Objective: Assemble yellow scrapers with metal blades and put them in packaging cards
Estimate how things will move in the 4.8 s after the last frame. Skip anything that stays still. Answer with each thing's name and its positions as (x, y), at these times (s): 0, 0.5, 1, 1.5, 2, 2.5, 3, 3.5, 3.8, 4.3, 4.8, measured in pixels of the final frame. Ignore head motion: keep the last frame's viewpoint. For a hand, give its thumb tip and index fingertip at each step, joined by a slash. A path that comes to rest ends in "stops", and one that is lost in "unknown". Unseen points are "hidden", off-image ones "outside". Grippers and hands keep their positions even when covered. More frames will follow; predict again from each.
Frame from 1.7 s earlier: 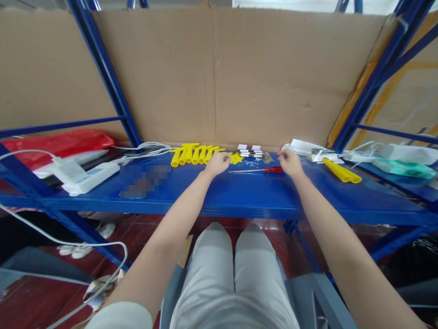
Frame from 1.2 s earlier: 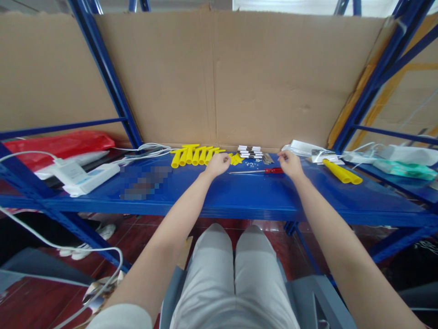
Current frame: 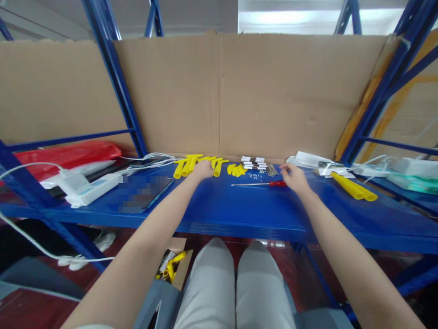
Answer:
yellow scraper handle: (218, 167) (220, 164) (220, 161) (218, 151) (234, 154) (248, 162) (249, 166) (248, 168) (246, 169) (240, 173) (235, 179)
left hand: (210, 169)/(212, 172) (222, 172)/(219, 168) (220, 159)/(214, 159) (216, 150)/(213, 153) (226, 157)/(225, 158) (238, 167)/(237, 168) (239, 172)/(234, 170) (237, 175)/(233, 169) (235, 176)/(232, 170) (234, 179)/(234, 171) (234, 181)/(239, 174)
right hand: (282, 171)/(278, 169) (281, 171)/(277, 170) (281, 171)/(277, 170) (281, 171)/(277, 170) (262, 146)/(264, 140) (269, 151)/(261, 153) (271, 153)/(259, 155) (268, 158)/(259, 157) (261, 160)/(253, 159) (249, 174)/(244, 170) (245, 178)/(241, 176)

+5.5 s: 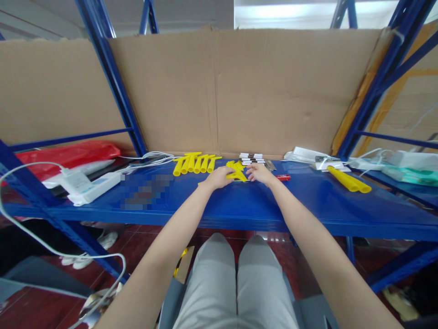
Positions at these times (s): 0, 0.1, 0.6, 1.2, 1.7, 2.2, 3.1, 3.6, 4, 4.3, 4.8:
metal scraper blade: hidden hidden hidden hidden hidden hidden (269, 166) (254, 159) (242, 170) stops
right hand: (249, 173)/(245, 168) (255, 171)/(250, 167) (268, 160)/(262, 159) (268, 164)/(265, 165) (276, 166)/(272, 167) unknown

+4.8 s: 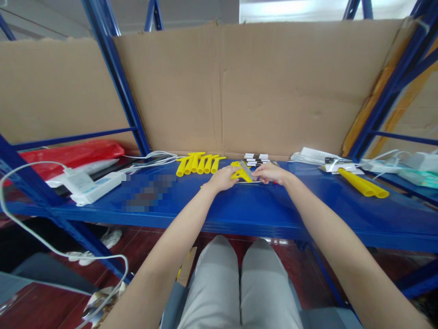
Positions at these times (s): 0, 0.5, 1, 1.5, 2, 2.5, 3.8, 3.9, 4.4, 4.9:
yellow scraper handle: (231, 177) (231, 177) (231, 178) (230, 179) (230, 180) (232, 183) (221, 180) stops
metal scraper blade: (247, 171) (246, 171) (246, 171) (247, 171) (248, 173) (255, 180) (238, 171) stops
left hand: (237, 179)/(241, 168) (237, 178)/(244, 171) (237, 178)/(245, 171) (239, 178)/(247, 172) (238, 179)/(247, 173) (243, 182)/(252, 177) (230, 175)/(237, 170) stops
right hand: (249, 175)/(253, 178) (248, 177)/(252, 180) (249, 179)/(253, 182) (244, 176)/(252, 178) (243, 179)/(251, 179) (247, 171)/(252, 174) (257, 165)/(256, 169) (256, 168)/(255, 172) (261, 177)/(262, 179) (271, 183)/(272, 181)

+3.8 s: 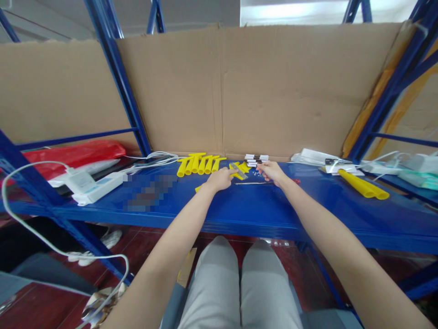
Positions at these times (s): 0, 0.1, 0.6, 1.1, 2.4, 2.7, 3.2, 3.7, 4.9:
metal scraper blade: (239, 172) (237, 173) (238, 176) (238, 175) (244, 181) stops
red-handled screwdriver: (271, 183) (271, 183) (271, 183) (275, 180) (298, 177) stops
left hand: (230, 176)/(237, 170) (230, 177)/(237, 171) (231, 179)/(238, 174) (231, 178)/(238, 173) (237, 182)/(244, 178) (237, 182)/(245, 180) (237, 184)/(245, 182) (237, 185)/(241, 183) (237, 185)/(240, 183)
right hand: (257, 166)/(257, 170) (257, 169)/(256, 173) (261, 178)/(263, 180) (271, 184)/(272, 182) (298, 178)/(300, 175) (297, 177)/(298, 176) (289, 166)/(290, 165) (254, 169)/(252, 170) (248, 163)/(247, 162)

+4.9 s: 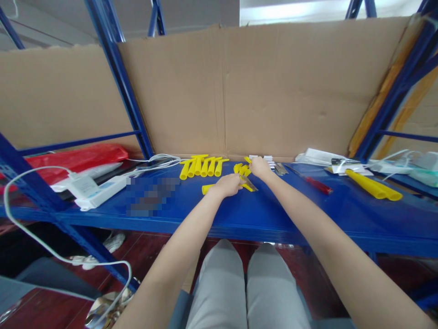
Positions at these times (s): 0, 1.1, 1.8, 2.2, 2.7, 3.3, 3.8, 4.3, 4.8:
small yellow clamp plate: (248, 160) (263, 173) (261, 178) (261, 178) (260, 180) (258, 181) (255, 182) (253, 182) (254, 185)
left hand: (241, 187)/(244, 185) (244, 189)/(253, 187) (245, 190)/(253, 187) (246, 189)/(254, 188) (245, 190)/(254, 184) (242, 188)/(248, 179) (242, 188)/(247, 178) (242, 188)/(247, 179) (241, 187)/(251, 182)
right hand: (251, 164)/(250, 164) (263, 165)/(262, 168) (259, 174)/(256, 174) (256, 174)/(256, 173) (256, 176)/(256, 174) (256, 177)/(256, 177) (252, 176)/(250, 176) stops

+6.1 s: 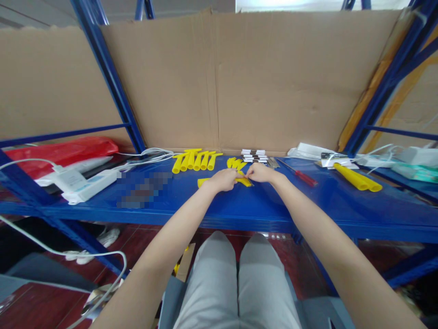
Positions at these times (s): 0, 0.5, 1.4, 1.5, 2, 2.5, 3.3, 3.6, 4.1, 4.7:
tiny silver screw: hidden hidden (263, 174) (263, 175) (259, 176) (248, 174) (247, 176) (247, 176) (247, 177) hidden
right hand: (250, 176)/(243, 181) (270, 165)/(262, 164) (265, 174)/(264, 176) (263, 175)/(263, 176) (259, 176)/(260, 178) (248, 173)/(248, 176) (248, 174)/(247, 176) (247, 174)/(247, 176) (247, 175)/(246, 175) (250, 168)/(249, 167)

